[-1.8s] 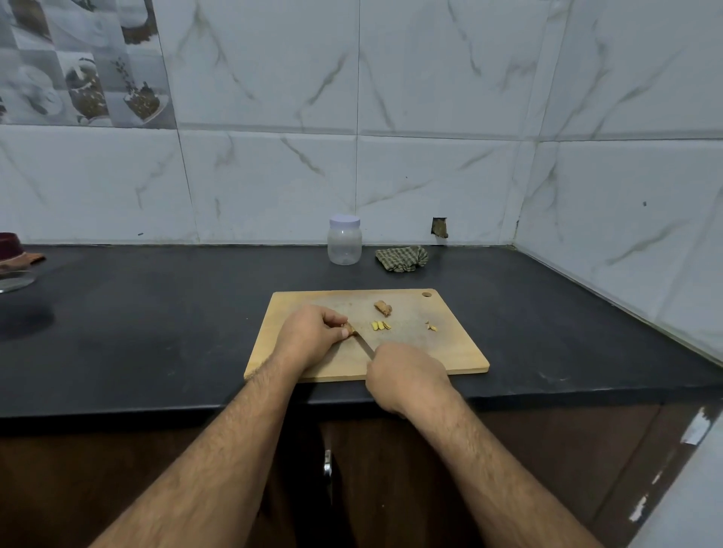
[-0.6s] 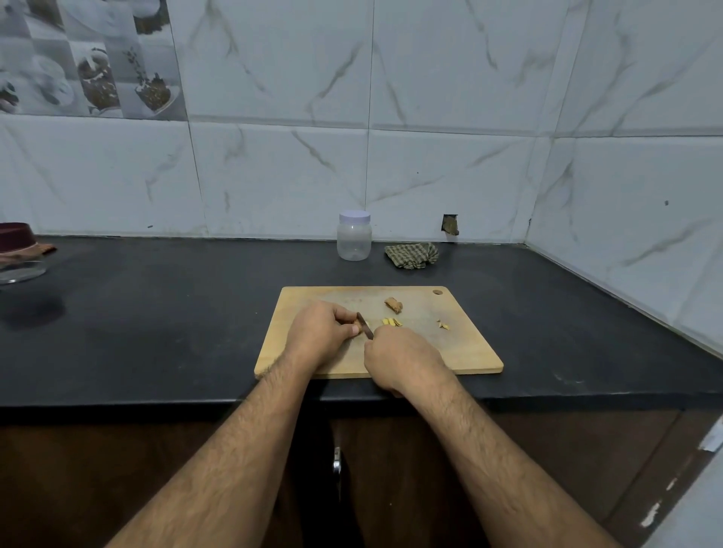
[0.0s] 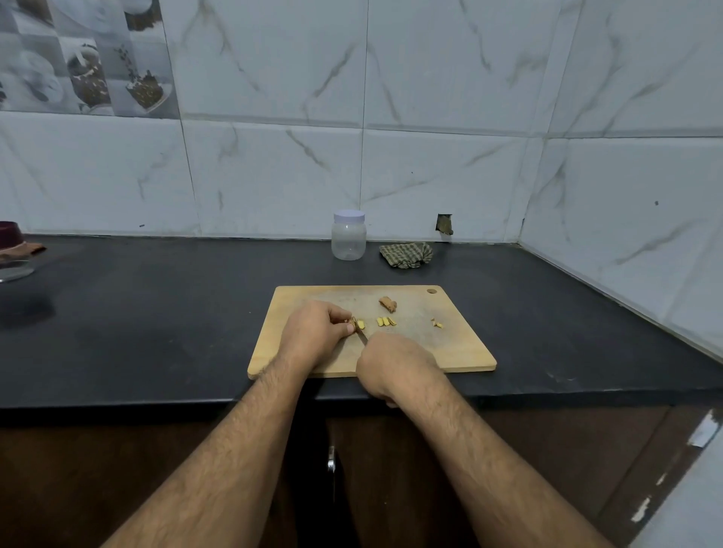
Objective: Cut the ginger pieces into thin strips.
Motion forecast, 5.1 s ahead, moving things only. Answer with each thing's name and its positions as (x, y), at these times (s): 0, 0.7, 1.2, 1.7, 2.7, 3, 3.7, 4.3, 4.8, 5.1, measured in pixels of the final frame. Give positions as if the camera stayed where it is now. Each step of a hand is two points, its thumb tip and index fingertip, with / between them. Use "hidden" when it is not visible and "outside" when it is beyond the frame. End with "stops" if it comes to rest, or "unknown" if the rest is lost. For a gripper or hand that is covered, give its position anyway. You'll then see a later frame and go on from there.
right hand: (379, 367)/(375, 364) (375, 355)/(373, 357) (369, 342)/(371, 347) (365, 342)/(368, 346) (384, 371)/(383, 369) (380, 354)/(379, 358) (370, 348)/(370, 349) (371, 354)/(368, 351) (373, 358)/(366, 348) (382, 365)/(381, 366)

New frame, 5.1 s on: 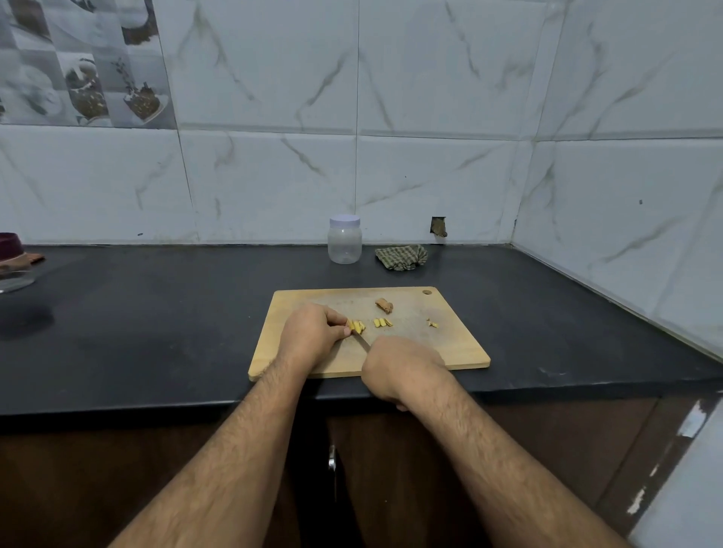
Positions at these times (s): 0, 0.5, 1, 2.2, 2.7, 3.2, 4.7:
small knife with yellow handle: (364, 343) (361, 333) (358, 332) (354, 330) (350, 328) (349, 328) (384, 336)
right hand: (379, 364)/(378, 365) (369, 352)/(368, 361) (364, 349)/(366, 355) (368, 358)/(366, 359) (355, 347)/(355, 349) (370, 368)/(366, 359) (397, 355)/(399, 373)

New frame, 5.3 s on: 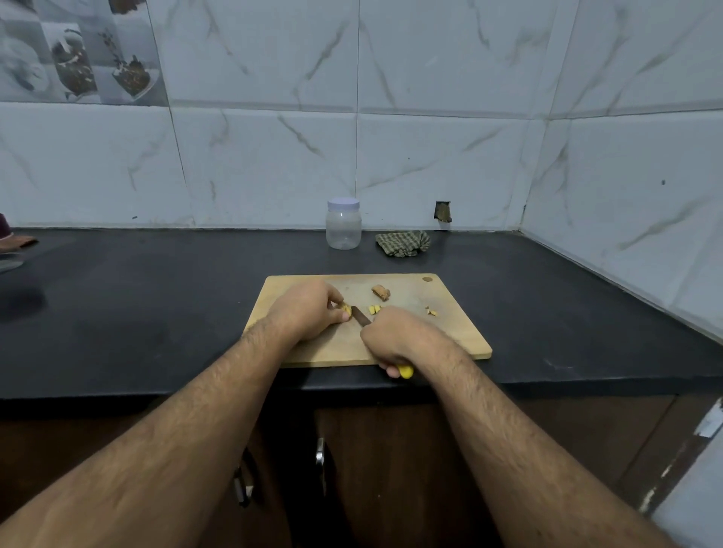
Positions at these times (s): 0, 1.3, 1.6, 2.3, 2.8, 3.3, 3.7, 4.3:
small knife with yellow handle: (363, 320) (373, 315) (379, 321) (372, 328) (366, 326) (367, 327) (362, 324) (369, 324)
peeled ginger piece: (347, 310) (343, 305) (352, 322) stops
left hand: (348, 313)/(341, 297) (340, 307)/(339, 315) (343, 296)/(335, 311) (353, 320)/(356, 321) (357, 317)/(352, 321) stops
right hand: (382, 343)/(380, 360) (387, 330)/(387, 345) (396, 341)/(394, 352) (389, 347)/(366, 315) (380, 347)/(361, 316) (379, 347)/(361, 314) (374, 346)/(356, 324) (382, 357)/(365, 321)

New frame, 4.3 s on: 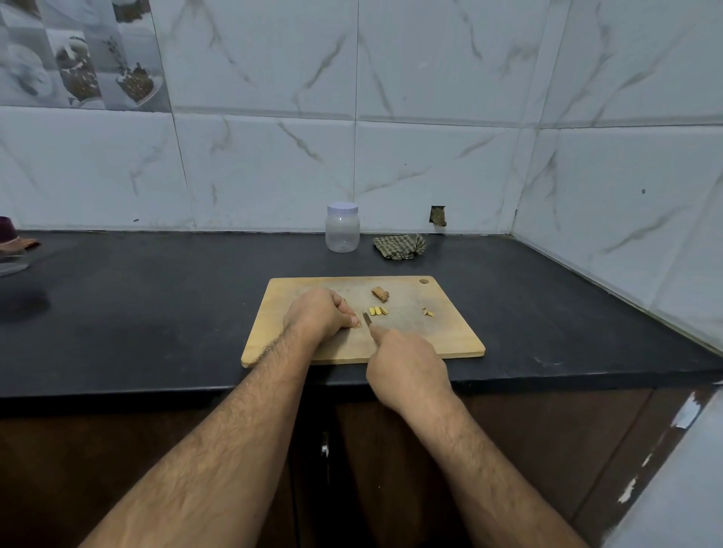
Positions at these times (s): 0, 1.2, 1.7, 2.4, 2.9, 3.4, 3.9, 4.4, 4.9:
small knife with yellow handle: (371, 324) (365, 328) (362, 326) (369, 336) (364, 329) (363, 330) (372, 332) (355, 324) (366, 330)
left hand: (356, 318)/(352, 321) (352, 319)/(351, 318) (355, 320)/(345, 320) (351, 320)/(348, 320) (352, 321)/(348, 321) (351, 321)/(345, 317) (345, 320)/(342, 323) (338, 304)/(340, 304) (334, 307)/(343, 307)
right hand: (383, 355)/(367, 322) (380, 354)/(363, 320) (378, 350)/(360, 321) (387, 362)/(367, 325) (379, 347)/(361, 316) (381, 356)/(359, 327) (385, 352)/(370, 321) (362, 348)/(352, 327) (378, 355)/(367, 328)

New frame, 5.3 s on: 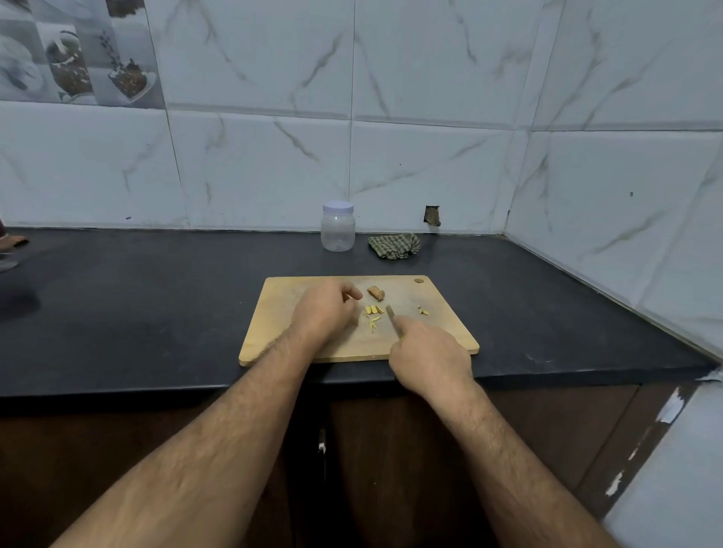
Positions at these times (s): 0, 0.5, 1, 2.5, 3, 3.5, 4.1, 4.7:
small knife with yellow handle: (394, 321) (397, 320) (394, 322) (372, 331) stops
yellow ginger slice: (368, 310) (376, 309) (365, 304) (360, 323) stops
yellow ginger slice: (374, 310) (379, 309) hidden (357, 310) stops
left hand: (352, 300)/(361, 297) (381, 310)/(374, 309) (359, 297)/(365, 305) (358, 333)/(357, 326) stops
right hand: (404, 340)/(391, 311) (409, 337)/(395, 307) (404, 336)/(389, 318) (379, 347)/(366, 317) (380, 345)/(364, 319) (376, 343)/(362, 315) (379, 342)/(368, 312) (375, 342)/(362, 315)

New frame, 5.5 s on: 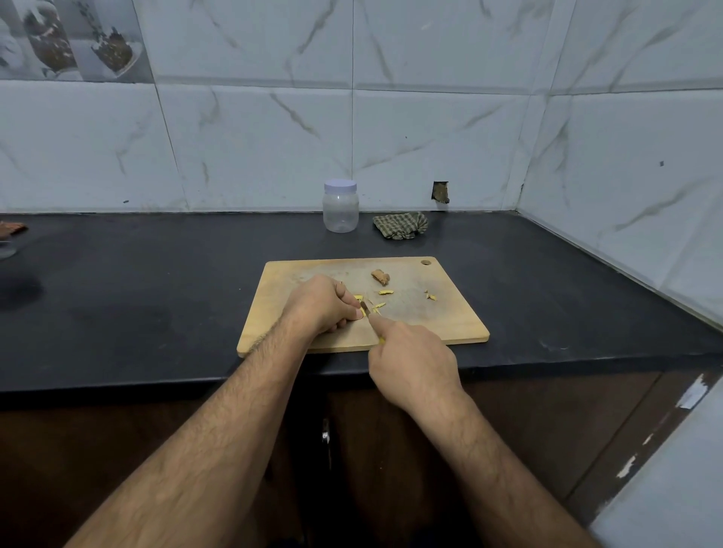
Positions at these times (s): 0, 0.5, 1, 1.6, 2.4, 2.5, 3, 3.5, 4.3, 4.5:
left hand: (361, 315)/(359, 313) (360, 316)/(359, 313) (359, 314)/(354, 312) (358, 313)/(356, 311) (358, 314)/(356, 311) (359, 313)/(355, 310) (358, 313)/(356, 310) (344, 301)/(344, 305) (356, 293)/(360, 290) (354, 298)/(358, 295)
right hand: (379, 337)/(367, 303) (387, 350)/(366, 314) (386, 339)/(370, 304) (382, 336)/(364, 304) (382, 341)/(366, 307) (382, 342)/(365, 308) (390, 351)/(369, 316) (378, 342)/(364, 312) (386, 334)/(375, 302) (384, 336)/(375, 302)

